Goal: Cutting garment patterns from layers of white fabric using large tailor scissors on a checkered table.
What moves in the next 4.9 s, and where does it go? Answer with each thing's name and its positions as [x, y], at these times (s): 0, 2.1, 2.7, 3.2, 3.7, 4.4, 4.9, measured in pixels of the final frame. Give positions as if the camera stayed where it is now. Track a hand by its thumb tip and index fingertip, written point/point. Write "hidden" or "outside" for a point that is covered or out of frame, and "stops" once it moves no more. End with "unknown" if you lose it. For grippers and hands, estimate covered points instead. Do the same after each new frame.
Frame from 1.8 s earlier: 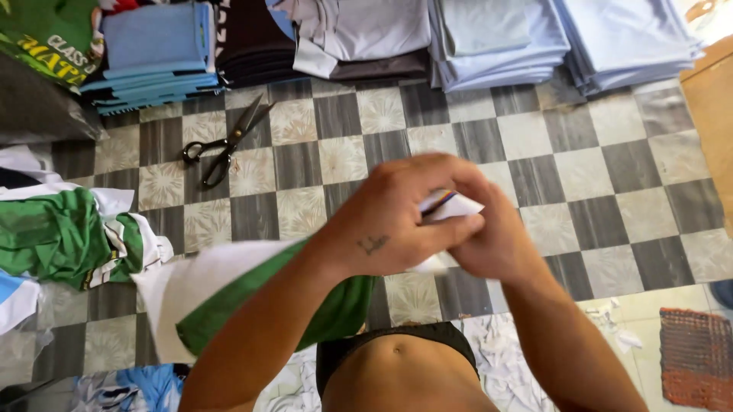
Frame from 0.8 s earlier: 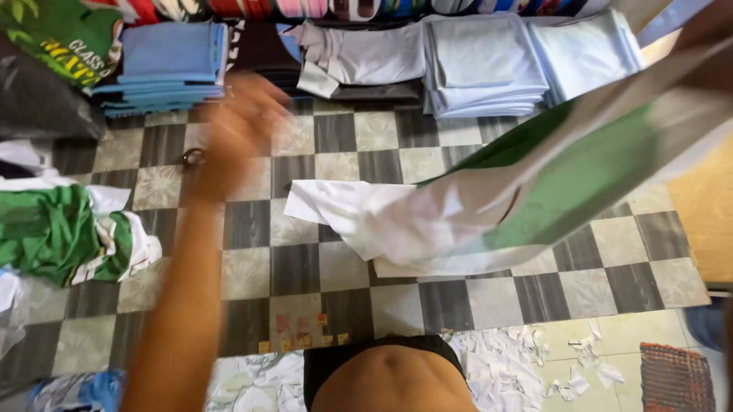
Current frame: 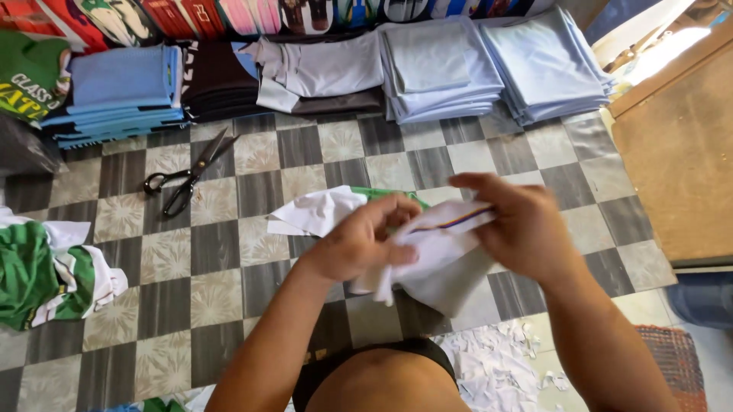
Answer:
white fabric with green sleeve print: [418, 246] [373, 205] [337, 202] [336, 248] [344, 265] [339, 262] [343, 246]
left hand: [416, 257]/[427, 210] [66, 339]/[81, 303] [178, 327]/[174, 314] [92, 378]/[85, 377] [109, 292]/[107, 288] [167, 235]/[163, 236] [158, 216]/[153, 219]
right hand: [463, 225]/[448, 182] [662, 263]/[654, 247] [536, 288]/[527, 271] [623, 341]/[609, 324] [622, 270]/[625, 271] [511, 178]/[517, 179] [504, 148]/[509, 150]

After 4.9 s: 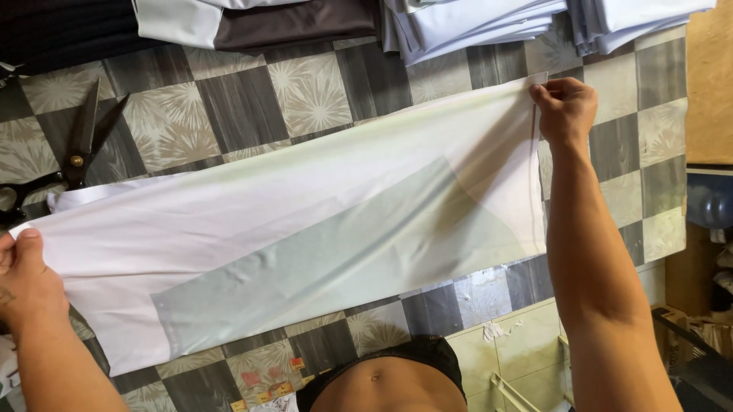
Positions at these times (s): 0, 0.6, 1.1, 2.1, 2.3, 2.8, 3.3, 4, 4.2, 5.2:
white fabric with green sleeve print: [315, 223] [311, 216] [316, 207] [321, 201] [347, 203] [355, 226] [347, 227] [347, 227] [347, 227] [342, 233]
left hand: [23, 231]/[17, 232] [15, 200]/[7, 202] [76, 243]/[29, 237] [181, 331]/[128, 328] [189, 330]/[140, 319] [66, 243]/[66, 239] [69, 210]/[62, 214] [83, 205]/[72, 205] [85, 207]/[78, 208] [94, 184]/[87, 183]
right hand: [533, 85]/[538, 88] [530, 74]/[536, 77] [540, 111]/[550, 104] [486, 245]/[506, 219] [498, 255]/[516, 226] [422, 297]/[446, 280] [346, 315]/[371, 311] [347, 317]/[376, 313] [348, 316]/[377, 312] [349, 312]/[378, 305]

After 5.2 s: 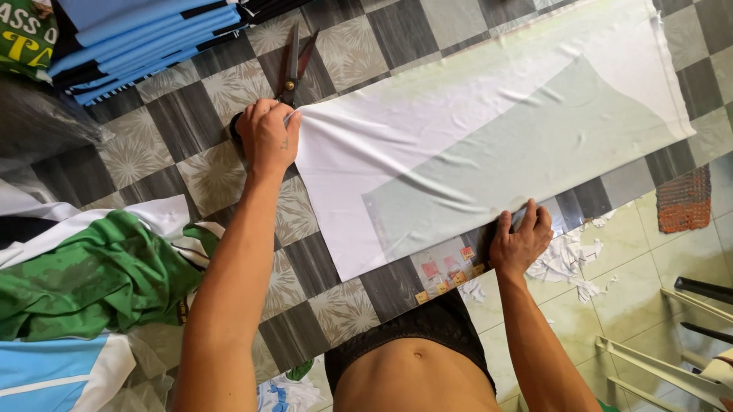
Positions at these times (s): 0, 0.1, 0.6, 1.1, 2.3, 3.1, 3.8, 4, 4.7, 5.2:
white fabric with green sleeve print: [493, 135] [494, 135] [488, 131] [495, 127] [476, 138] stops
large black tailor scissors: [287, 90] [287, 90] [287, 90] [287, 90] [256, 90] [410, 311] [419, 312] [412, 303] [406, 297] [402, 290]
left hand: [298, 116]/[292, 115] [298, 114]/[291, 115] [359, 199]/[342, 169] [363, 209]/[341, 175] [256, 97]/[243, 92] [396, 290]/[419, 290] [366, 278]/[365, 267] stops
right hand: [505, 211]/[532, 200] [505, 210]/[528, 200] [478, 190]/[494, 168] [518, 150]/[539, 126] [553, 242]/[570, 223] [444, 336]/[415, 328] [425, 352]/[426, 338] [417, 338]/[421, 329] [406, 329]/[414, 325] [399, 317]/[410, 315]

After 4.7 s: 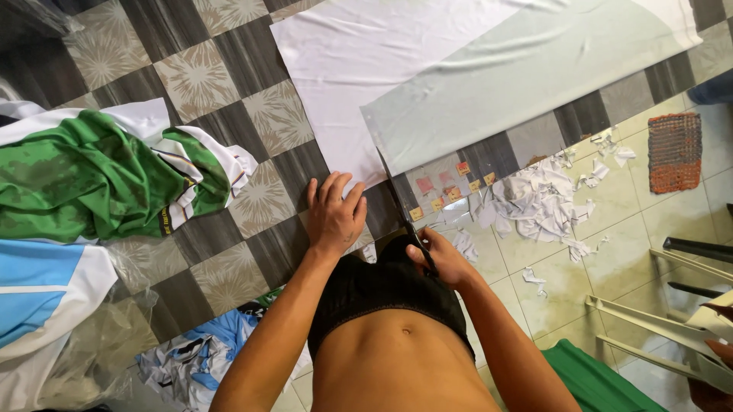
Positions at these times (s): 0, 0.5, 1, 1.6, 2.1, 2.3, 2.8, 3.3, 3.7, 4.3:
large black tailor scissors: [405, 217] [401, 208] [395, 199] [384, 172] [380, 159] [375, 143] [411, 170] [650, 151] [703, 113] [715, 83]
left hand: [364, 198]/[363, 184] [364, 197]/[363, 184] [363, 198]/[363, 185] [363, 198]/[363, 185] [363, 199]/[362, 185] [363, 198]/[362, 186] [362, 183]/[355, 172] [428, 132]/[403, 108] [454, 131]/[422, 113] [476, 129]/[452, 118]
right hand: [405, 249]/[413, 250] [398, 236]/[409, 239] [388, 226]/[403, 230] [380, 199]/[395, 209] [373, 183]/[390, 194] [370, 169]/[389, 186] [414, 200]/[425, 224] [644, 177]/[631, 194] [721, 140]/[689, 158] [724, 110]/[711, 126]

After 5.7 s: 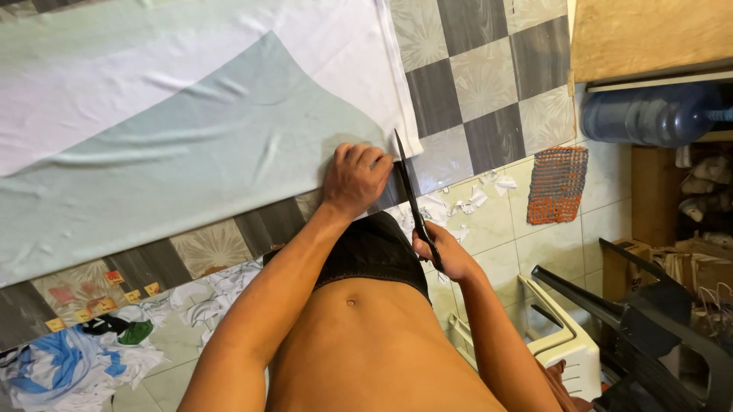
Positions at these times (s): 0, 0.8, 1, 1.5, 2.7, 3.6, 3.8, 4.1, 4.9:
large black tailor scissors: [415, 204] [415, 195] [414, 196] [418, 195] [415, 167] [405, 148] [405, 147] [400, 138] [384, 127]
left hand: [389, 161]/[386, 162] [390, 161]/[390, 160] [388, 160]/[389, 160] [388, 160]/[389, 159] [387, 164]/[389, 163] [394, 186]/[388, 168] stops
right hand: [410, 242]/[413, 242] [407, 235]/[416, 239] [409, 236]/[419, 240] [416, 237]/[429, 240] [424, 211]/[440, 211] [416, 188]/[438, 186] [419, 187]/[442, 184] [418, 181]/[439, 176] [402, 169]/[426, 165]

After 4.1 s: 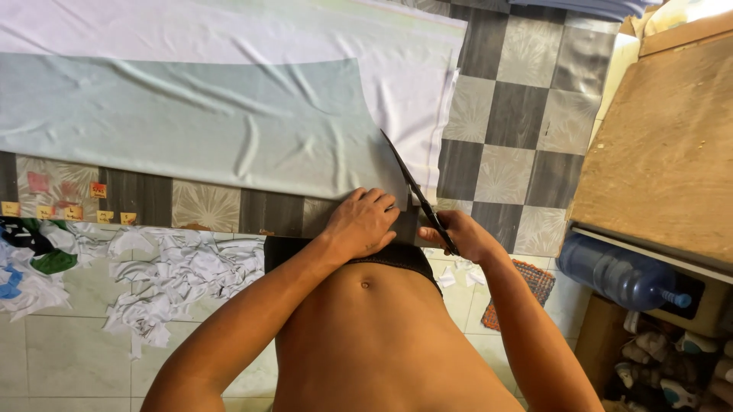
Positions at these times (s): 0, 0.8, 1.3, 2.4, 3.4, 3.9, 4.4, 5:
large black tailor scissors: [417, 192] [408, 177] [403, 174] [382, 161] [373, 145] [369, 126] [374, 118] [417, 77]
left hand: [394, 234]/[393, 214] [396, 232]/[391, 215] [393, 232]/[384, 221] [139, 160]/[99, 129] [131, 158]/[87, 133] [130, 159]/[87, 134] [131, 159]/[88, 134] [214, 167]/[168, 152]
right hand: [416, 234]/[436, 239] [408, 218]/[428, 225] [398, 212]/[419, 221] [368, 191]/[383, 209] [357, 171]/[371, 193] [354, 150]/[368, 175] [361, 145]/[375, 166] [439, 104]/[456, 105]

